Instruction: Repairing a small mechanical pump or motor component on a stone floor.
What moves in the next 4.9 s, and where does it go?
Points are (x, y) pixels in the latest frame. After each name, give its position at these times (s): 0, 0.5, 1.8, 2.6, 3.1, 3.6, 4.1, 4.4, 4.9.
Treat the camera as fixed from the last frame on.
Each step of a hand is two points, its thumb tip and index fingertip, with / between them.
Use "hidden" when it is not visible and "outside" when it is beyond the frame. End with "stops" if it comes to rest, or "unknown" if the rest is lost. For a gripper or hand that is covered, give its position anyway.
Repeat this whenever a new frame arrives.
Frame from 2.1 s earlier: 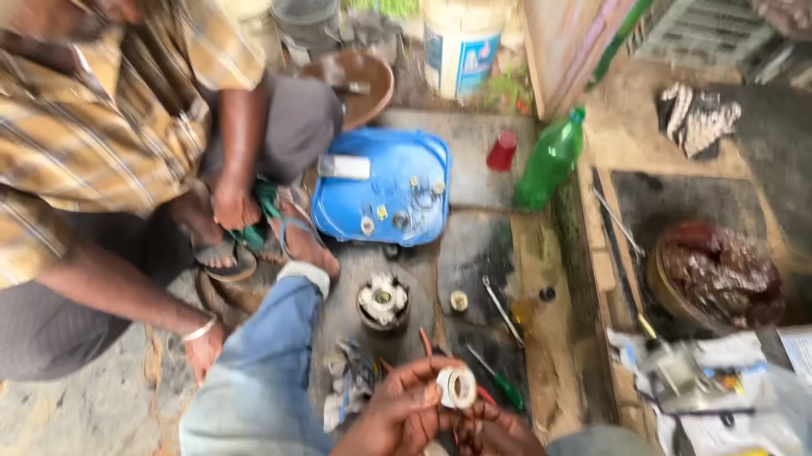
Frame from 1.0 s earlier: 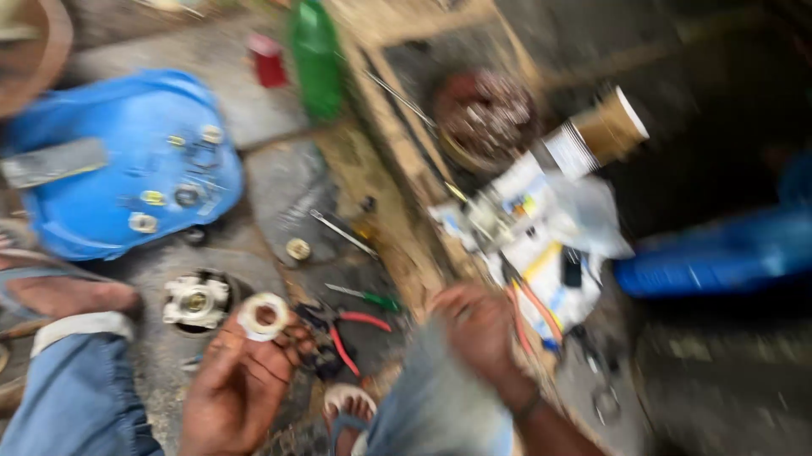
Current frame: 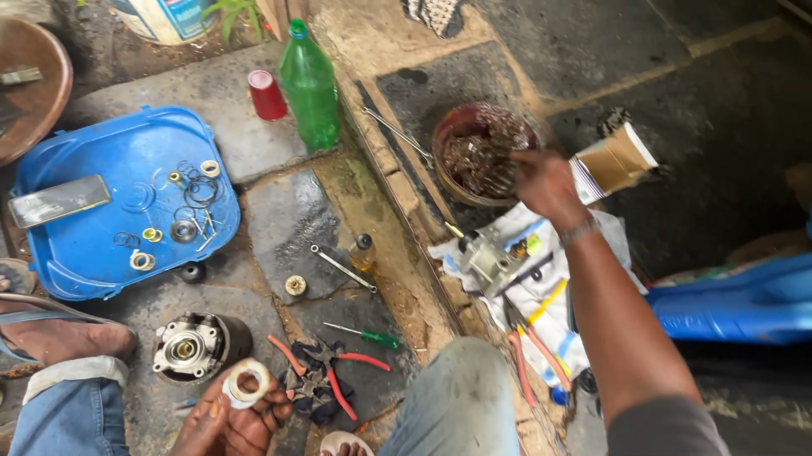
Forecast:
white plastic cylindrical piston: (246, 383) (264, 404) outside outside outside outside outside outside outside
left hand: (216, 398)/(254, 362) (247, 413)/(266, 384) outside outside outside outside outside outside outside
right hand: (520, 170)/(515, 154) (495, 165)/(484, 154) outside outside outside outside outside outside outside

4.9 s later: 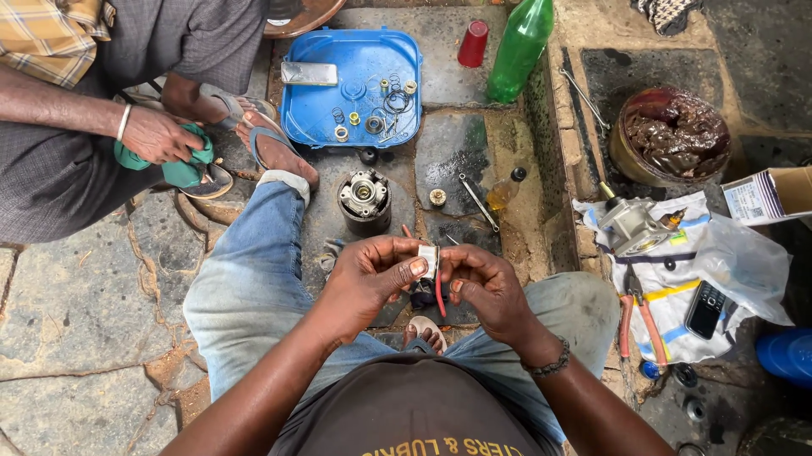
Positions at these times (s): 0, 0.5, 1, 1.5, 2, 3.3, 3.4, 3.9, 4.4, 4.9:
white plastic cylindrical piston: (428, 261) (430, 258) (403, 227) (401, 242) (399, 261) (396, 242) (389, 239) (397, 251) (410, 240) (416, 245)
black rubber O-ring: hidden hidden (404, 270) (408, 281) (431, 267) hidden hidden hidden hidden hidden
left hand: (419, 265)/(426, 255) (430, 282)/(426, 243) (394, 245)/(402, 219) (376, 254)/(398, 227) (381, 266)/(396, 235) (365, 276)/(363, 260) (356, 271)/(355, 259) (381, 260)/(376, 251) (396, 246)/(397, 231) (401, 255)/(396, 248)
right hand: (455, 285)/(441, 258) (462, 284)/(440, 270) (449, 272)/(446, 244) (424, 279)/(424, 249) (450, 268)/(462, 230) (427, 170)/(424, 180) (420, 168)/(416, 175) (404, 266)/(408, 218) (412, 252)/(426, 206) (422, 253)/(432, 203)

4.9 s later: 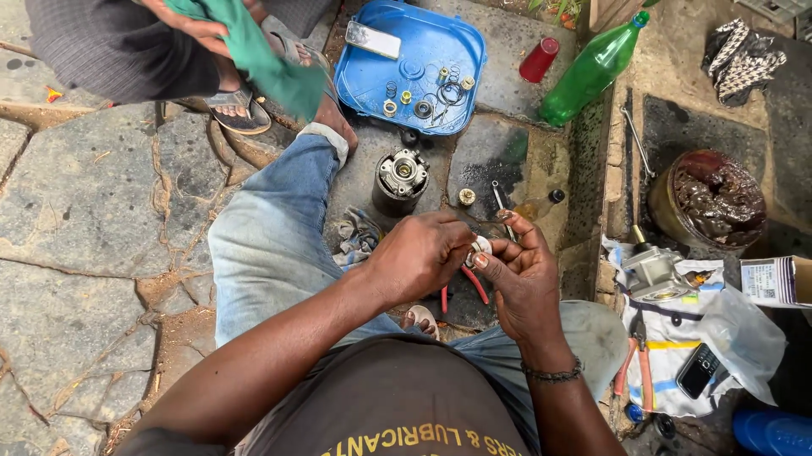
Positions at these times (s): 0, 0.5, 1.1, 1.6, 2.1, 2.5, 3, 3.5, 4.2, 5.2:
white plastic cylindrical piston: (480, 248) (478, 243) (476, 244) (477, 238) (476, 238) (475, 240) (478, 240) (480, 250) (445, 240) (455, 248)
left hand: (467, 253)/(464, 244) (467, 246)/(455, 242) (467, 245)/(456, 241) (471, 242)/(461, 242) (469, 240)/(458, 241) (470, 238)/(460, 240) (463, 253)/(468, 233) (467, 273)/(475, 230) (421, 221)/(454, 261) (447, 265)/(451, 238)
right hand: (481, 258)/(501, 215) (476, 261)/(498, 215) (474, 258)/(496, 218) (479, 250)/(502, 217) (475, 253)/(504, 218) (476, 256)/(503, 218) (481, 256)/(506, 211) (508, 260)/(480, 218) (495, 275)/(485, 243) (495, 288)/(479, 253)

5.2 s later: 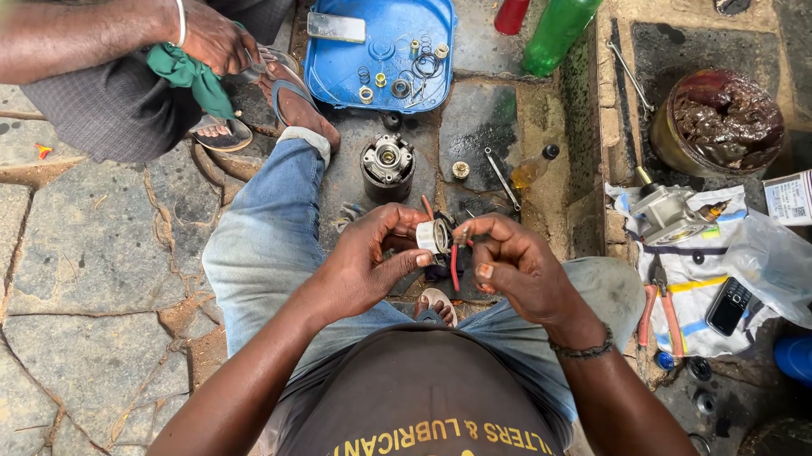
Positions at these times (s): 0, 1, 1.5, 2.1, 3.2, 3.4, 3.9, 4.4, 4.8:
white plastic cylindrical piston: (433, 237) (433, 247) (434, 265) (429, 270) (431, 260) (432, 256) (447, 258) (447, 261) (445, 265)
left hand: (427, 257)/(427, 227) (424, 267)/(431, 236) (422, 283)/(430, 252) (410, 269)/(433, 251) (416, 281)/(433, 243) (421, 279)/(432, 240) (432, 278)/(448, 249) (438, 283)/(447, 248) (437, 284)/(443, 252)
right hand: (482, 270)/(460, 236) (510, 279)/(451, 250) (493, 300)/(449, 266) (488, 321)/(462, 285) (463, 330)/(455, 314) (474, 341)/(465, 311) (549, 295)/(506, 270) (493, 324)/(490, 288) (494, 312)/(492, 279)

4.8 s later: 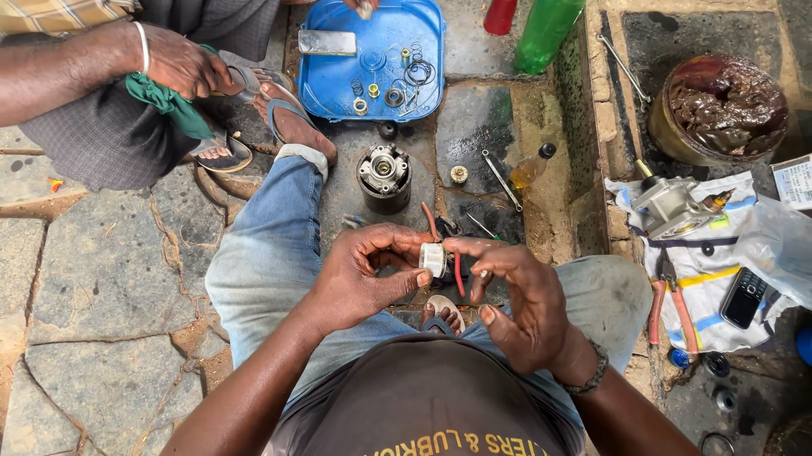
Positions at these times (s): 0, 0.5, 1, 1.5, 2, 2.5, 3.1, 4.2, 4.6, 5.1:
white plastic cylindrical piston: (433, 260) (420, 253) (421, 258) (429, 254) (435, 256) (427, 256) (427, 251) (424, 252) (423, 243) (418, 262)
left hand: (426, 280)/(430, 246) (406, 249)/(417, 241) (406, 249)/(417, 251) (419, 274)/(429, 239) (421, 278)/(434, 242) (420, 263)/(423, 241) (416, 270)/(421, 236) (413, 251)/(421, 236) (418, 265)/(418, 230) (412, 271)/(411, 249)
right hand: (482, 302)/(476, 270) (480, 316)/(473, 292) (476, 316)/(458, 294) (508, 278)/(480, 256) (493, 277)/(480, 244) (470, 313)/(461, 282) (503, 275)/(473, 235) (469, 295)/(467, 271) (501, 250)/(481, 230) (456, 278)/(455, 243)

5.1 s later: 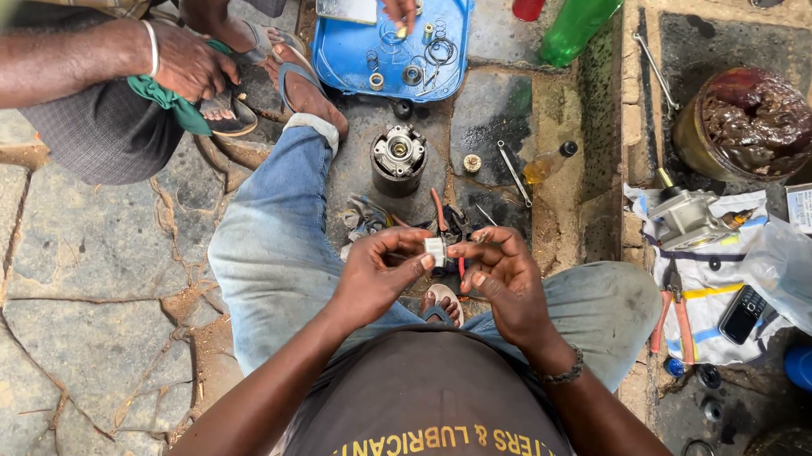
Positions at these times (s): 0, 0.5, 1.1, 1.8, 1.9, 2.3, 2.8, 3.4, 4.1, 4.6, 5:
white plastic cylindrical piston: (435, 252) (428, 221) (413, 177) (409, 170) (408, 167) (405, 138) (397, 140) (398, 142) stops
left hand: (428, 261)/(429, 236) (417, 225)/(424, 205) (401, 173)/(414, 171) (402, 170)/(414, 173) (400, 167)/(412, 170) (386, 167)/(392, 170) (388, 168)/(392, 169) (391, 168)/(394, 169) (396, 163)/(385, 146) (410, 161)/(398, 136) (411, 158)/(401, 137)
right hand: (475, 274)/(478, 238) (446, 245)/(470, 192) (423, 185)/(441, 135) (411, 176)/(424, 132) (411, 174)/(424, 130) (410, 148)/(413, 107) (404, 152)/(400, 111) (403, 156)/(402, 110) (415, 155)/(415, 145) (416, 148)/(414, 145) (411, 150)/(409, 146)

